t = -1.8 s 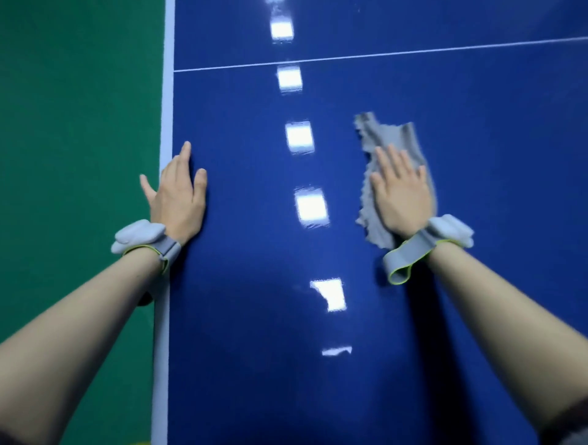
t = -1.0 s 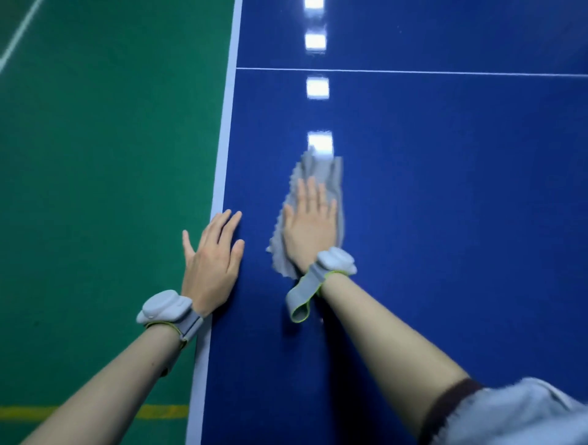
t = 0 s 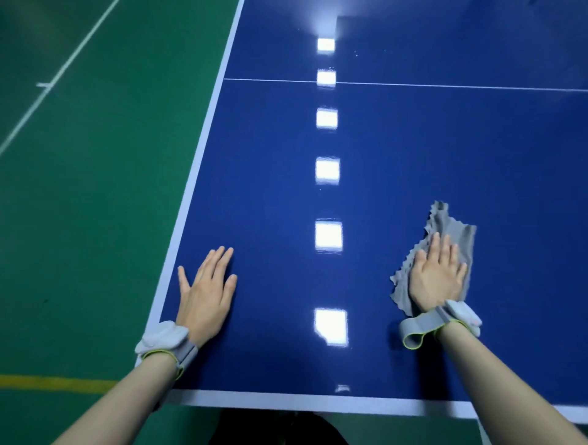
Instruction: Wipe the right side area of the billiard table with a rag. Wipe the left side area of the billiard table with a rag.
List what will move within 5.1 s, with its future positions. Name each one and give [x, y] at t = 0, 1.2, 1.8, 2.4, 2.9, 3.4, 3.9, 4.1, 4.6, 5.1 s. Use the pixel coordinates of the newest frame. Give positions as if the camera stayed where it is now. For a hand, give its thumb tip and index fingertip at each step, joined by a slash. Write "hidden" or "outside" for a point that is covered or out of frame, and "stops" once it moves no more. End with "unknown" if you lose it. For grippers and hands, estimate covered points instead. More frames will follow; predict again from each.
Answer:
gray cleaning rag: [435, 257] [374, 276] [304, 318] [288, 348] [460, 364] [265, 353] [135, 349] [137, 373] [240, 289] [156, 322]
left hand: [231, 276]/[228, 247] [188, 308]/[188, 275] [137, 343]/[144, 306] [135, 362]/[135, 330] [199, 433]/[197, 379] outside/[75, 408] outside outside [41, 339]/[65, 302] [85, 301]/[87, 276]
right hand: [423, 253]/[438, 235] [357, 276]/[362, 249] [287, 308]/[307, 284] [275, 376]/[274, 336] [438, 375]/[445, 338] [242, 365]/[259, 330] [101, 371]/[120, 327] [119, 404]/[125, 360] [224, 285]/[246, 263] [128, 332]/[136, 300]

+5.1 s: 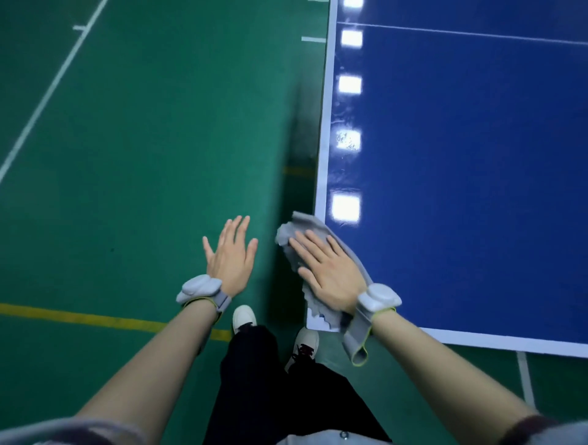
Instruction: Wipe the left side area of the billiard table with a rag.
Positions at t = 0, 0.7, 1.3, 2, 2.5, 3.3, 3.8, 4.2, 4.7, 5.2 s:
gray cleaning rag: [322, 261] [347, 166] [353, 198] [349, 116] [347, 126] [335, 95] [358, 71] [340, 24] outside outside
left hand: [252, 238]/[245, 216] [208, 207]/[208, 186] [263, 151]/[273, 131] [242, 111]/[244, 95] [312, 77]/[320, 62] [289, 79]/[291, 66] [310, 61]/[316, 51] [273, 23]/[275, 16] outside outside
right hand: [300, 268]/[294, 240] [332, 163]/[346, 143] [340, 195]/[356, 177] [335, 113]/[352, 99] [339, 130]/[342, 113] [314, 92]/[323, 85] [348, 66]/[364, 54] [317, 26]/[336, 16] outside outside

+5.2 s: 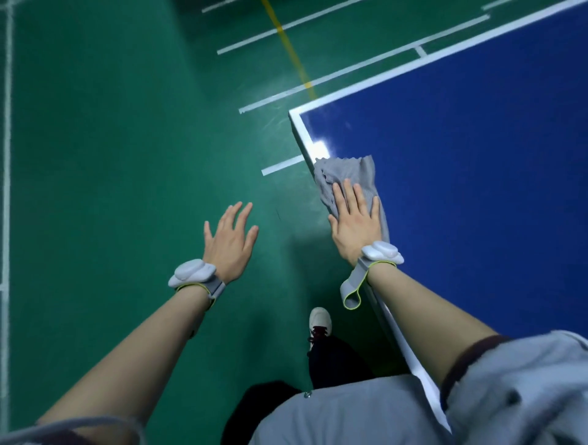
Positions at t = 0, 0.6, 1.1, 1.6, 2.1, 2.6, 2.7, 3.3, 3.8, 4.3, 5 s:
gray cleaning rag: [351, 202] [317, 115] [340, 113] [360, 103] [359, 115] [329, 122] [330, 125] [337, 152] [369, 119] [449, 82] [314, 141]
left hand: [254, 225]/[248, 202] [255, 124]/[257, 109] [265, 62]/[278, 54] outside [426, 62]/[453, 68] [418, 64]/[433, 81] [417, 69]/[433, 87] [449, 93]/[467, 110] [488, 79]/[504, 98] [512, 67]/[531, 85] [408, 99]/[419, 119]
right hand: [332, 213]/[340, 182] [291, 117]/[311, 96] [333, 101]/[361, 103] [358, 87]/[383, 102] [367, 104]/[383, 124] [345, 115]/[339, 139] [347, 118]/[344, 143] [355, 143]/[349, 175] [389, 117]/[377, 140] [457, 65]/[470, 88] [321, 139]/[313, 161]

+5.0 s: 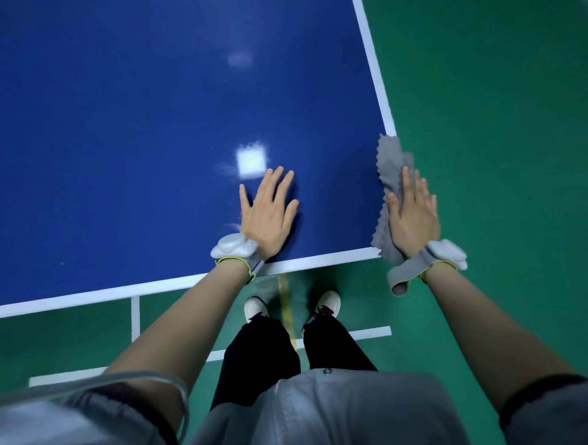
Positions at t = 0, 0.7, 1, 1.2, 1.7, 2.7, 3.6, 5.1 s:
gray cleaning rag: [399, 196] [203, 201] [238, 226] [306, 206] [370, 94] [210, 140] [346, 52] [341, 41]
left hand: [292, 198]/[289, 171] [141, 192]/[131, 168] [166, 162]/[156, 145] [224, 125]/[212, 106] [258, 92]/[248, 70] [134, 113]/[125, 93] [238, 57]/[237, 43] [254, 20]/[252, 0]
right hand: [392, 192]/[407, 167] [180, 208]/[186, 178] [222, 246]/[214, 218] [294, 218]/[290, 190] [362, 85]/[379, 63] [198, 156]/[189, 134] [327, 46]/[344, 29] [320, 37]/[334, 16]

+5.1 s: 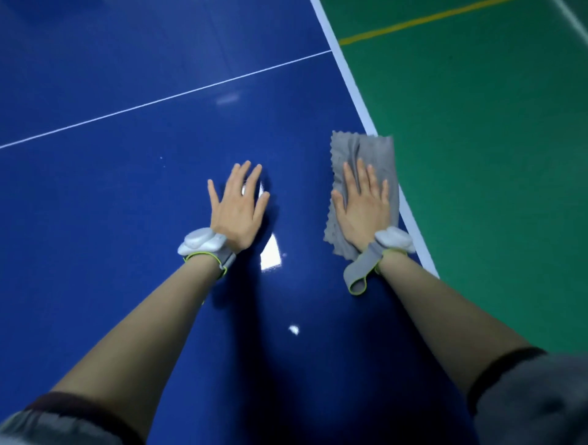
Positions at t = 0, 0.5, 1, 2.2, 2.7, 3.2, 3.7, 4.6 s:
gray cleaning rag: [362, 191] [229, 160] [247, 254] [229, 116] [255, 233] [351, 196] [326, 89] [187, 238]
left hand: [262, 191]/[257, 164] [138, 178]/[124, 159] [140, 235]/[125, 212] [124, 173]/[113, 154] [177, 214]/[166, 191] [230, 180]/[224, 153] [185, 133]/[178, 111] [96, 227]/[82, 208]
right hand: [337, 189]/[350, 162] [203, 168]/[209, 140] [228, 266]/[223, 237] [206, 121]/[211, 97] [239, 241]/[237, 217] [331, 195]/[334, 166] [308, 85]/[321, 64] [172, 254]/[168, 235]

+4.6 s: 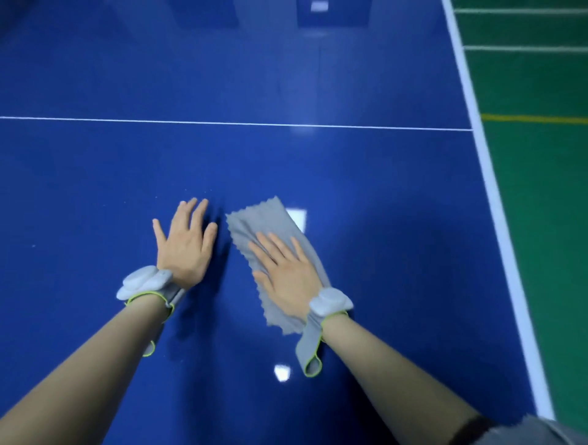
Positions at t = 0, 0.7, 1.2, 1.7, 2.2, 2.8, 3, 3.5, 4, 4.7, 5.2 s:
gray cleaning rag: [277, 261] [399, 213] [275, 138] [157, 202] [298, 231] [244, 146] [171, 173] [221, 249] [293, 184] [108, 253] [281, 286]
left hand: [209, 223]/[203, 201] [169, 228]/[168, 200] [125, 169]/[125, 152] [108, 193]/[106, 177] [163, 192]/[165, 170] [145, 167]/[146, 148] [102, 177]/[103, 159] [103, 201]/[104, 179] [152, 189]/[155, 170] [58, 221]/[56, 200] [97, 256]/[113, 217]
right hand: [261, 273]/[260, 250] [374, 205]/[393, 186] [255, 129]/[272, 114] [132, 205]/[140, 181] [278, 223]/[295, 201] [222, 140]/[238, 122] [145, 171]/[158, 149] [200, 248]/[210, 223] [273, 176]/[292, 158] [79, 262]/[98, 248] [258, 278]/[275, 247]

